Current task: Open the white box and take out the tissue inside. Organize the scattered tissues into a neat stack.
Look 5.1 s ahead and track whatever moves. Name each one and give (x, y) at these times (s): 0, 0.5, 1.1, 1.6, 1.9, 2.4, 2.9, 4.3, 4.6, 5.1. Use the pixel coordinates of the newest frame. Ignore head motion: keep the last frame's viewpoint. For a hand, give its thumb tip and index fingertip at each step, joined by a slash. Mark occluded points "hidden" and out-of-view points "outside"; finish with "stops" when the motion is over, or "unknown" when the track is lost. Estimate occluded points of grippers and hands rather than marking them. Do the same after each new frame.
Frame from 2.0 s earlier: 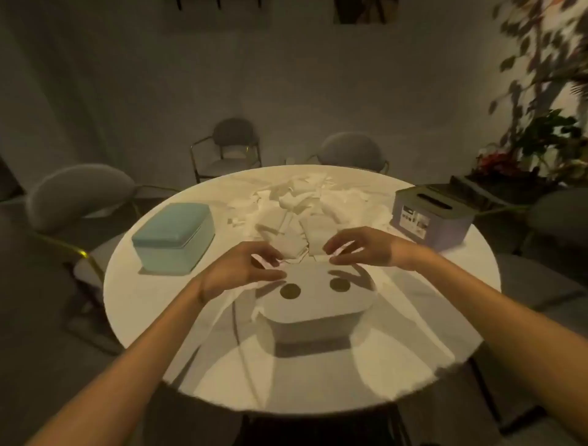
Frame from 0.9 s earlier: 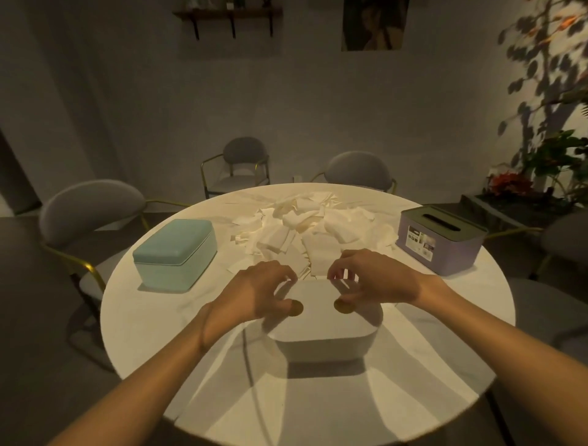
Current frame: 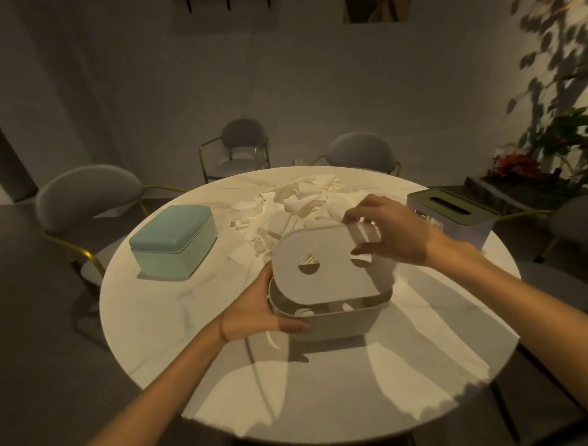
white oval tissue box: (330, 309) (328, 309) (328, 309) (343, 333) (344, 324) stops
white lid with two holes: (334, 263) (240, 211) (221, 307) (220, 296) stops
stack of white tissues: hidden hidden hidden (363, 274) (355, 234) (316, 232) (318, 239) (247, 240) (255, 239) (294, 237)
left hand: (304, 328)/(292, 258) (221, 206)/(229, 192) (242, 294)/(248, 290) (295, 267)/(315, 284) (323, 247)/(317, 235) (309, 229)/(304, 236) (305, 233)/(307, 232) (233, 220)/(248, 215) (248, 221)/(264, 219) (283, 217)/(305, 221)
right hand: (352, 247)/(345, 217) (332, 233)/(334, 214) (368, 273)/(368, 261) (368, 280)/(370, 268) (356, 238)/(352, 234) (319, 231)/(318, 224) (340, 219)/(334, 214) (288, 210)/(282, 204) (302, 171)/(303, 169) (301, 203)/(303, 201)

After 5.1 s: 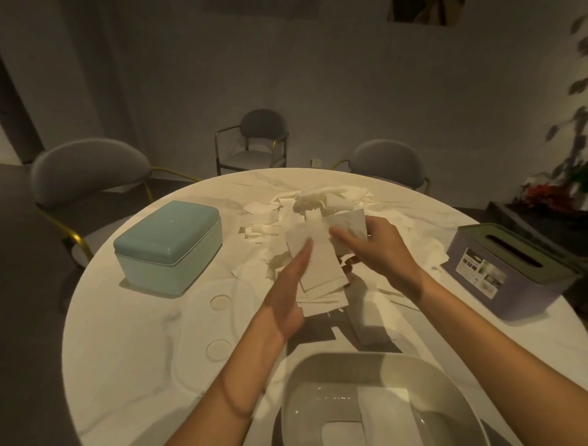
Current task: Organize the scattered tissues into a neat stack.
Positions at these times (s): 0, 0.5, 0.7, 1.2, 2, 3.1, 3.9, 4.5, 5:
stack of white tissues: (318, 267) (322, 285) (325, 291) (330, 292) (308, 284) (309, 288) (300, 280) (301, 281) (307, 286)
left hand: (308, 240)/(334, 247) (337, 286)/(345, 266) (319, 251)/(348, 257) (307, 247)/(344, 258) (314, 254)/(324, 258) (309, 255)/(326, 259) (310, 245)/(323, 252) (310, 248)/(319, 253) (314, 257)/(326, 258)
right hand: (333, 226)/(336, 222) (352, 205)/(349, 194) (336, 248)/(330, 238) (333, 255)/(335, 246) (344, 281)/(353, 238) (358, 231)/(356, 217) (365, 331)/(346, 290) (364, 279)/(362, 264) (372, 228)/(358, 227)

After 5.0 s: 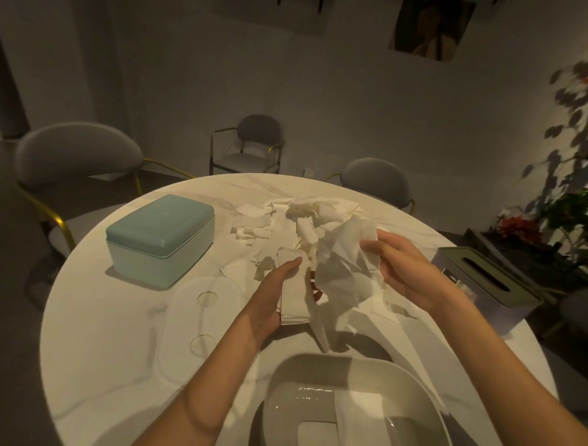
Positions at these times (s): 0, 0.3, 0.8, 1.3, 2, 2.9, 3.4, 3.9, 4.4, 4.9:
stack of white tissues: (295, 290) (301, 300) (303, 306) (300, 292) (300, 288) (307, 301) (320, 308) (308, 290) stops
crumpled bunch of white tissues: (347, 274) (344, 279) (340, 293) (358, 277) (340, 294) (345, 281) (351, 243) (365, 255) (348, 264) (342, 260)
left hand: (304, 262)/(315, 265) (311, 268)/(325, 275) (302, 251)/(323, 262) (307, 257)/(322, 264) (286, 244)/(313, 259) (324, 261)/(321, 262) (334, 286)/(327, 269) (308, 271)/(314, 267) (318, 271)/(324, 262) (299, 245)/(326, 259)
right hand: (361, 240)/(349, 238) (346, 240)/(337, 232) (333, 269)/(322, 255) (349, 249)/(345, 244) (323, 259)/(325, 267) (333, 235)/(332, 241) (349, 199)/(353, 205) (364, 229)/(353, 230) (324, 258)/(329, 254) (316, 250)/(327, 252)

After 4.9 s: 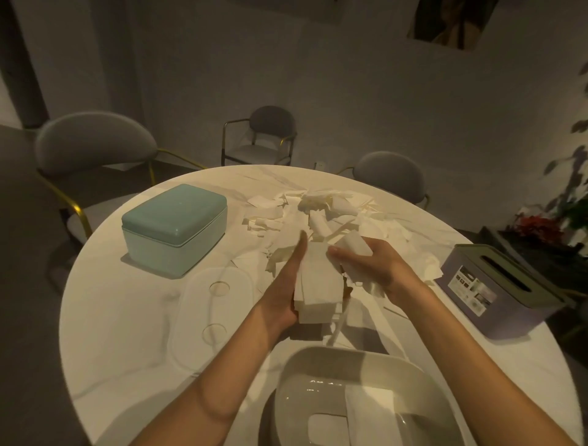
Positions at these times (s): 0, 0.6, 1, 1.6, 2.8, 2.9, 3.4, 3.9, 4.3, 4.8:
stack of white tissues: (321, 284) (319, 266) (316, 269) (309, 280) (317, 282) (319, 283) (322, 285) (311, 284) (324, 291) (304, 284)
crumpled bunch of white tissues: (356, 254) (360, 279) (362, 281) (349, 267) (370, 276) (371, 269) (360, 275) (346, 269) (328, 278) hidden
left hand: (312, 237)/(340, 253) (338, 275)/(332, 236) (334, 266)/(336, 233) (329, 262)/(324, 254) (334, 255)/(340, 261) (338, 261)/(340, 260) (343, 276)/(334, 263) (325, 266)/(331, 267) (326, 244)/(346, 261) (313, 265)/(330, 264)
right hand: (329, 243)/(340, 245) (347, 285)/(338, 278) (347, 291)/(338, 288) (348, 281)/(348, 262) (348, 255)/(344, 244) (356, 251)/(348, 242) (365, 237)/(348, 231) (357, 256)/(348, 238) (327, 263)/(337, 250) (341, 343)/(343, 299)

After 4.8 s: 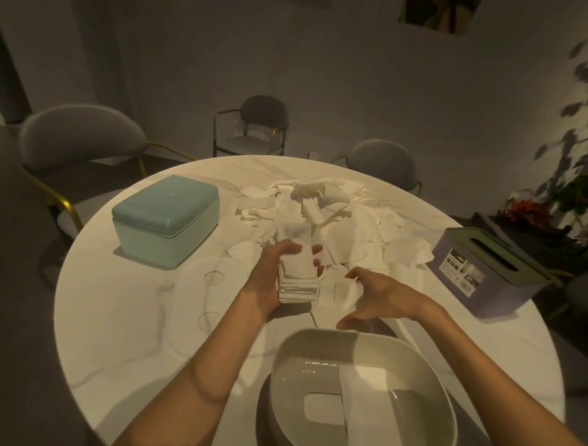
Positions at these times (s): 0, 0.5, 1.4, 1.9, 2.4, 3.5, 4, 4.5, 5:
stack of white tissues: (299, 271) (299, 273) (317, 289) (320, 289) (327, 292) (326, 287) (327, 290) (352, 279) (349, 289)
loose white tissue sheets: (342, 296) (348, 285) (361, 240) (337, 268) (347, 260) (343, 274) (330, 286) hidden hidden
left hand: (307, 252)/(324, 250) (305, 240)/(317, 246) (336, 285)/(350, 276) (323, 244)/(338, 253) (339, 247)/(353, 257) (327, 244)/(344, 252) (328, 231)/(361, 258) (348, 294)/(340, 276) (336, 249)/(344, 266)
right hand: (336, 327)/(337, 285) (346, 286)/(348, 260) (369, 214)/(365, 220) (331, 245)/(330, 237) (347, 236)/(350, 231) (354, 251)/(341, 249) (333, 275)/(335, 250) (367, 296)/(366, 275) (356, 301)/(369, 254)

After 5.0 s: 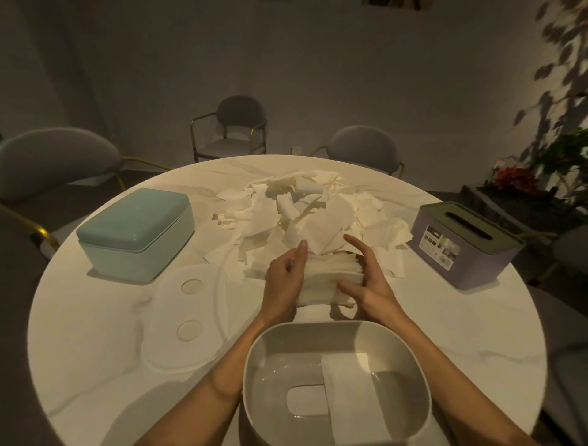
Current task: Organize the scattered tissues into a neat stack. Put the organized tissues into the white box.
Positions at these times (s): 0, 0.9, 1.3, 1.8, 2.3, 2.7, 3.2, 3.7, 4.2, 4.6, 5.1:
stack of white tissues: (329, 279) (322, 282) (326, 267) (358, 347) (360, 375) (359, 378) (361, 388) stops
small bunch of folded white tissues: (326, 223) (326, 223) (326, 223) (326, 223) (326, 223) (326, 223) (326, 223) (318, 236) (336, 234) (326, 251) (330, 256)
left hand: (308, 241)/(318, 257) (323, 292)/(315, 264) (322, 270)/(317, 253) (360, 365)/(322, 324) (357, 396)/(331, 360) (346, 370)/(329, 352) (300, 264)/(294, 267) (297, 239)/(297, 244) (291, 221)/(299, 242) (299, 224)/(345, 255) (339, 271)/(347, 282)
right hand: (334, 289)/(342, 241) (345, 300)/(343, 264) (358, 281)/(352, 253) (357, 301)/(350, 291) (343, 357)/(361, 317) (349, 359)/(366, 321) (326, 257)/(320, 222) (331, 241)/(315, 223) (342, 224)/(337, 223) (328, 237)/(324, 234) (352, 217)/(348, 211)

